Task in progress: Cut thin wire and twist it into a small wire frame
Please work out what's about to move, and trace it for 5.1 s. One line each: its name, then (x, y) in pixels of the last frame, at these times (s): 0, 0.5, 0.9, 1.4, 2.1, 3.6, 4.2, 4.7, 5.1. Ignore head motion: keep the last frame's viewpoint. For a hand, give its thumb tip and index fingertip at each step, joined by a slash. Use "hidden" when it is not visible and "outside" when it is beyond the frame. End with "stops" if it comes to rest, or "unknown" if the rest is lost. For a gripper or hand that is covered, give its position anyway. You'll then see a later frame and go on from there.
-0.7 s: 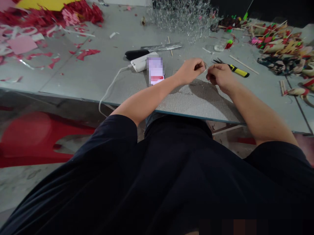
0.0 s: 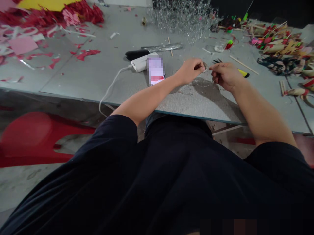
left hand: (205, 69)/(200, 72) (207, 67)/(200, 71) (203, 65)/(199, 70) (205, 64)/(199, 68) (203, 62)/(198, 68) (208, 67)/(199, 71) (205, 68)/(201, 73) stops
right hand: (206, 66)/(212, 69) (207, 69)/(214, 63) (207, 71)/(215, 63) (207, 72)/(212, 61) (204, 73)/(206, 66) (199, 84)/(201, 84) (197, 80)/(200, 82) (198, 74)/(202, 76) (197, 74)/(200, 74)

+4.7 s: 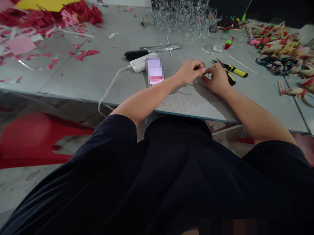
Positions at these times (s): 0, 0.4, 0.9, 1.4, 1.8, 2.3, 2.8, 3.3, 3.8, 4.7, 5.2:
left hand: (205, 69)/(201, 74) (204, 69)/(201, 74) (204, 70)/(200, 75) (203, 70)/(200, 75) (205, 70)/(200, 75) (206, 69)/(200, 75) (203, 73)/(198, 77) (203, 82)/(198, 84) (203, 81)/(198, 84) (203, 82)/(199, 85) (202, 82)/(201, 85)
right hand: (198, 74)/(201, 76) (196, 74)/(200, 74) (195, 77)/(198, 78) (195, 77)/(201, 80) (197, 74)/(200, 77) (199, 71)/(204, 74) (198, 73)/(201, 76) (197, 81)/(201, 81) (197, 81)/(202, 82) (195, 83)/(201, 84) (196, 86)/(202, 84)

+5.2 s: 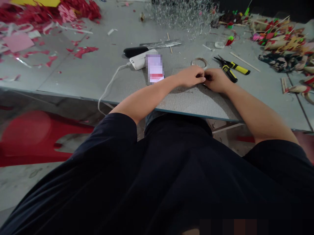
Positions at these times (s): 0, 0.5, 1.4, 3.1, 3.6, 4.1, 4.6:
left hand: (203, 80)/(202, 83) (203, 79)/(202, 83) (203, 79)/(202, 84) (203, 80)/(202, 84) (204, 80)/(201, 84) (203, 79)/(200, 82) (201, 76)/(200, 76)
right hand: (197, 83)/(203, 82) (198, 83)/(202, 82) (197, 83)/(202, 82) (200, 82)/(203, 81) (205, 77)/(207, 77) (208, 72)/(217, 72) (211, 65)/(216, 71)

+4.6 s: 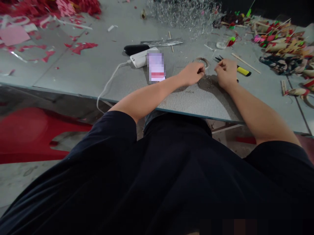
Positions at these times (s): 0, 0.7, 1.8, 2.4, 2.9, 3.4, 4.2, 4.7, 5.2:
small thin silver wire frame: (209, 78) (209, 81) (204, 80) (206, 78) (208, 77) (204, 74) stops
left hand: (202, 76)/(202, 76) (203, 81)/(203, 81) (204, 72)/(204, 72) (206, 68)/(204, 69) (207, 69)/(205, 67) (204, 63)/(202, 54) (204, 62)/(201, 56) (206, 63)/(204, 60) (207, 63)/(205, 61)
right hand: (212, 66)/(217, 72) (216, 76)/(212, 78) (202, 84)/(206, 81) (203, 72)/(211, 74) (207, 66)/(213, 70) (208, 72)/(212, 65) (205, 72)/(211, 69) (203, 70)/(208, 71) (207, 70)/(207, 71)

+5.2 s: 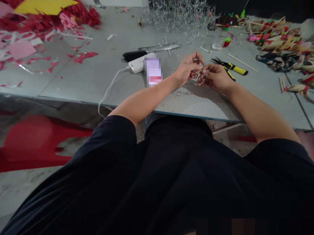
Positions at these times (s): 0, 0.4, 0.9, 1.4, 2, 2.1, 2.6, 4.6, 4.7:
small thin silver wire frame: (199, 77) (200, 77) (199, 78) (198, 79) (197, 80) (196, 81) (196, 81) (198, 83) (198, 83)
left hand: (202, 64)/(200, 63) (203, 63)/(199, 63) (203, 65)/(201, 66) (198, 73)/(201, 67) (198, 71)/(201, 68) (198, 73)/(201, 70) (201, 72)/(200, 72) (197, 80)/(200, 76) (198, 80)/(200, 76)
right hand: (202, 71)/(204, 73) (200, 71)/(204, 72) (199, 74)/(205, 73) (198, 75)/(204, 72) (195, 76)/(203, 74) (195, 78)/(202, 76) (194, 80)/(201, 77) stops

